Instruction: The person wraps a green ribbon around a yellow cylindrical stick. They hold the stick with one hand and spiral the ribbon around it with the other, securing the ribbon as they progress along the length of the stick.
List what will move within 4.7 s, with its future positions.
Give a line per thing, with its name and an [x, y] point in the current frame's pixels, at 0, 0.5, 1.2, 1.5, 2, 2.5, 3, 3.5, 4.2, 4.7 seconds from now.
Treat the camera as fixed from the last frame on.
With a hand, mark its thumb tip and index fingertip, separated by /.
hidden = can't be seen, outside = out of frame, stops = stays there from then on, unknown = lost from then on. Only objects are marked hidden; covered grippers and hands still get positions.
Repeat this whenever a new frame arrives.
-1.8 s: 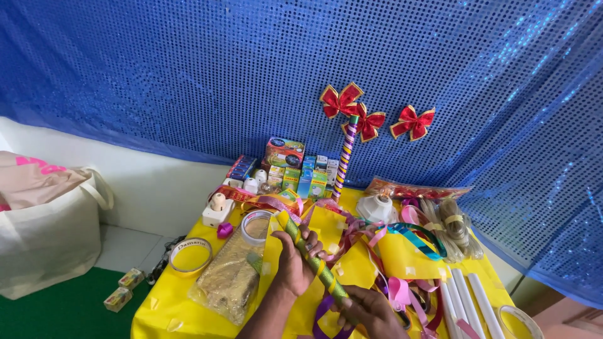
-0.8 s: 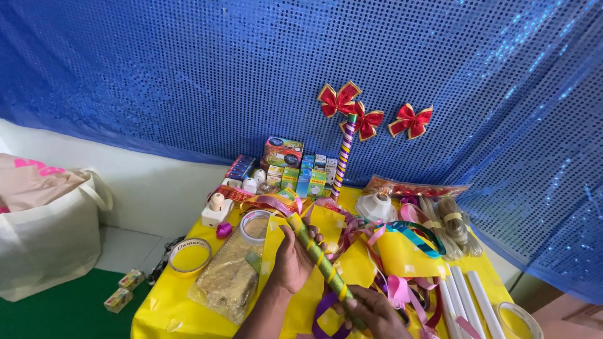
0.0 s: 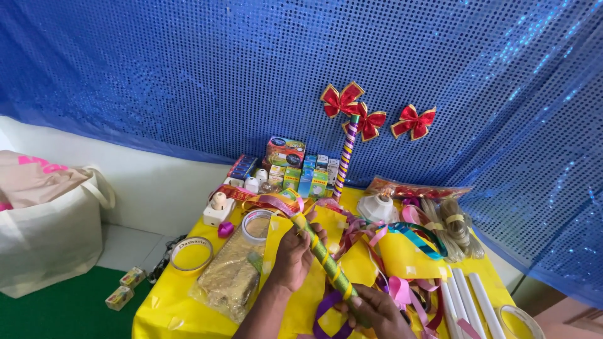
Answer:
stick wrapped in green and yellow ribbon: [329, 265] [333, 253] [335, 249] [328, 246] [331, 244] [326, 239] [327, 239] [313, 250] [342, 269] [342, 270]
left hand: [308, 233]/[315, 214] [309, 230]/[308, 212] [333, 245]/[336, 229] [324, 239]/[322, 227] [326, 238]/[325, 227] [322, 236]/[319, 223] [325, 236]/[320, 229] [313, 231]/[322, 232] [368, 280]/[364, 243] [371, 279]/[365, 256]
right hand: [350, 297]/[338, 291] [356, 288]/[344, 285] [357, 285]/[345, 280] [371, 277]/[356, 269] [362, 285]/[360, 271] [369, 281]/[375, 259] [367, 279]/[374, 260] [456, 245]/[429, 234] [420, 227]/[403, 214] [421, 229]/[407, 216]

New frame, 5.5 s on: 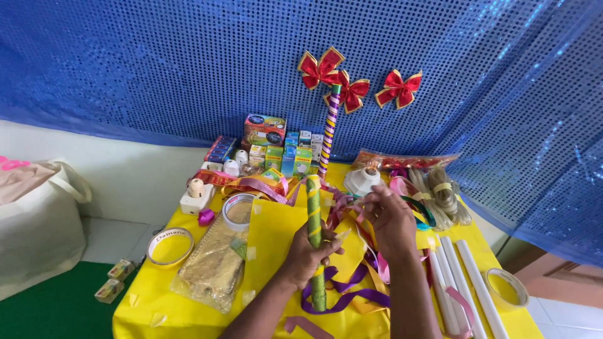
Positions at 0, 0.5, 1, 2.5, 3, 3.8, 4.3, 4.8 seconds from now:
stick wrapped in green and yellow ribbon: [316, 242] [316, 243] [305, 237] [295, 234] [297, 233] [332, 231] [334, 231] [313, 226]
left hand: [341, 241]/[329, 233] [340, 241]/[330, 232] [318, 225]/[310, 222] [274, 209]/[299, 215] [277, 210]/[295, 210] [315, 221]/[312, 225] [329, 232]/[322, 219] [335, 238]/[333, 231]
right hand: [385, 190]/[372, 190] [348, 231]/[346, 232] [369, 291]/[364, 283] [316, 331]/[321, 334] [309, 293]/[317, 270] [373, 271]/[368, 254] [366, 270]/[371, 250] [377, 252]/[362, 246]

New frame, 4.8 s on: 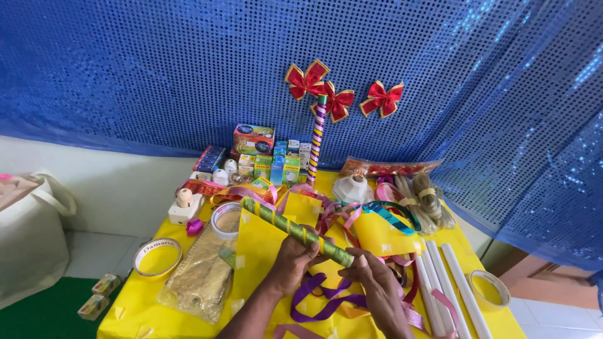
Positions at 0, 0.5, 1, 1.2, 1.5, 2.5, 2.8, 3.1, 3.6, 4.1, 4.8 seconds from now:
stick wrapped in green and yellow ribbon: [298, 232] [300, 228] [293, 226] [288, 222] [288, 223] [293, 225] [292, 229] [293, 226] [286, 226] [287, 229] [287, 232]
left hand: [319, 244]/[318, 236] [329, 254]/[319, 237] [327, 250]/[315, 233] [327, 247]/[312, 239] [328, 250]/[312, 239] [331, 254]/[318, 232] [329, 256]/[318, 235] [324, 253]/[317, 236] [320, 242]/[308, 235] [324, 249]/[312, 235] [327, 250]/[316, 235]
right hand: [360, 256]/[346, 250] [342, 271]/[346, 257] [346, 266]/[350, 258] [341, 266]/[342, 258] [340, 268]/[338, 259] [352, 260]/[351, 260] [364, 258]/[359, 259] [367, 252]/[361, 257] [336, 264]/[342, 260] [346, 256]/[344, 256] [336, 258]/[352, 246]

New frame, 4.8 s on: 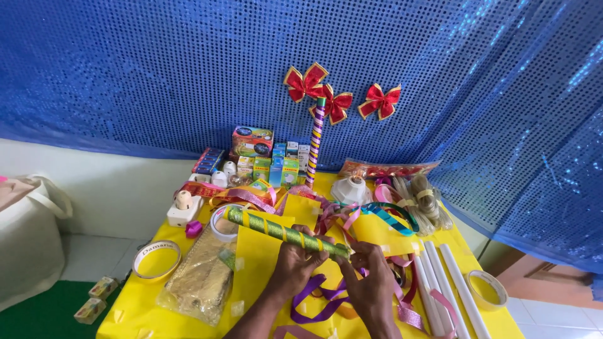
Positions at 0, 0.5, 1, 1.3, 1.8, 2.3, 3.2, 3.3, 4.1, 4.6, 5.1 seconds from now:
stick wrapped in green and yellow ribbon: [287, 234] [287, 234] [288, 235] [288, 234] [292, 234] [287, 240] [284, 252] [283, 253] [279, 249] [282, 249] [283, 250]
green ribbon: [343, 251] [338, 256] [339, 258] [338, 258] [341, 256] [354, 256] [350, 263] [352, 264] [345, 260] [351, 259] [363, 261]
left hand: [328, 252]/[317, 237] [328, 251]/[318, 241] [330, 253]/[321, 244] [329, 253]/[321, 243] [328, 249]/[319, 241] [326, 254]/[315, 242] [327, 262]/[316, 252] stops
right hand: [337, 260]/[353, 248] [332, 266]/[337, 247] [330, 268]/[335, 247] [330, 268]/[336, 246] [338, 256]/[341, 244] [362, 248]/[350, 244] [358, 256]/[357, 247] [362, 255]/[361, 248] [348, 270]/[351, 265] [359, 260]/[361, 261] [371, 257]/[374, 255]

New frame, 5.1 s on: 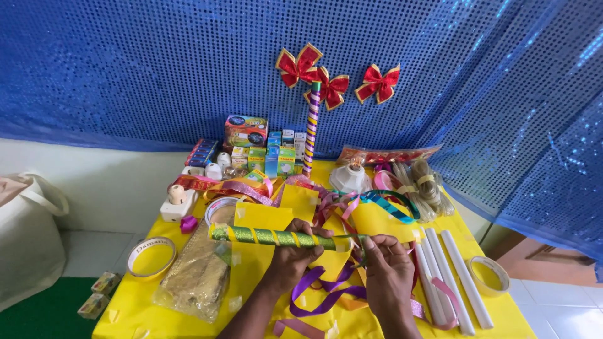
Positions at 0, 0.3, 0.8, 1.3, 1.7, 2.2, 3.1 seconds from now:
green ribbon: [360, 246] [346, 243] [337, 246] [337, 249] [341, 244] [340, 244] [339, 250]
left hand: [322, 247]/[310, 236] [320, 242]/[305, 231] [316, 241]/[303, 231] [317, 241]/[312, 241] [328, 247]/[324, 233] [327, 246]/[322, 234] [333, 242]/[328, 240]
right hand: [368, 242]/[371, 240] [350, 253]/[351, 251] [334, 257]/[340, 253] [333, 255]/[341, 250] [337, 247]/[343, 244] [337, 251]/[348, 236] [333, 251]/[345, 240]

